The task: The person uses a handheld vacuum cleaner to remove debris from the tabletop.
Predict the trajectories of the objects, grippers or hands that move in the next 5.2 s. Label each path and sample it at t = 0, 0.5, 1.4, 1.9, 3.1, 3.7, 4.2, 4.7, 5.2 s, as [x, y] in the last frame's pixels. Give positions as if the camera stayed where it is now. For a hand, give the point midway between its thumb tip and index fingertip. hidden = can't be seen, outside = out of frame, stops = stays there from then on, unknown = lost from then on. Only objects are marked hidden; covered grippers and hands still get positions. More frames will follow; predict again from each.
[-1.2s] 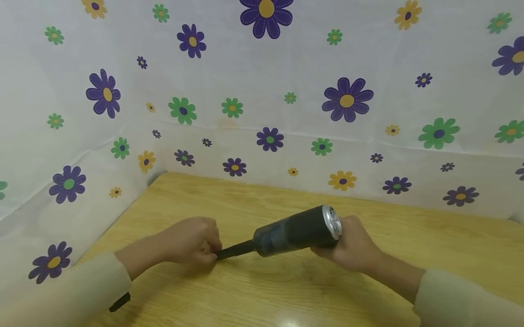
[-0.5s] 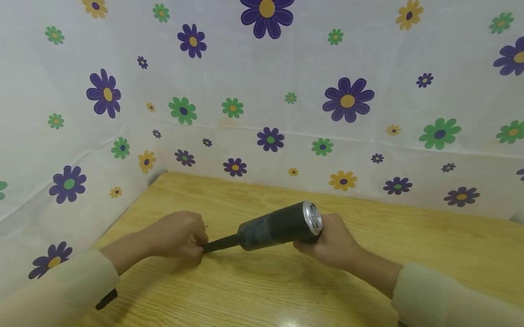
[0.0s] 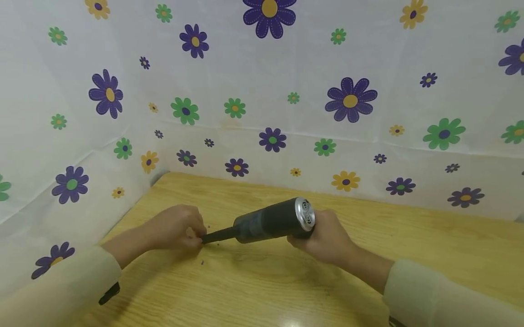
black handheld vacuum cleaner: [268, 223] [270, 215] [253, 204] [256, 208] [272, 212] [246, 215] [260, 226] [273, 234] [303, 218]
left hand: [197, 237] [203, 228] [193, 216] [192, 224] [202, 231] [186, 230] [192, 242] [199, 255] [216, 244]
right hand: [280, 225] [282, 218] [266, 211] [270, 212] [286, 218] [260, 220] [275, 230] [287, 236] [312, 233]

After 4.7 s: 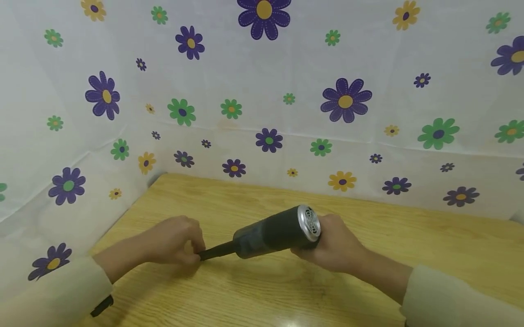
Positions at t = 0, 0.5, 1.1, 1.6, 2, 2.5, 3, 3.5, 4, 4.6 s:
black handheld vacuum cleaner: [269, 234] [299, 218] [346, 227] [348, 232] [346, 237] [346, 231] [334, 228] [342, 229] [346, 212] [339, 227]
left hand: [196, 255] [213, 244] [257, 232] [258, 228] [258, 230] [258, 227] [254, 232] [259, 236] [257, 227] [260, 228]
right hand: [283, 236] [308, 233] [344, 245] [347, 249] [347, 251] [348, 247] [344, 231] [352, 232] [353, 227] [343, 243]

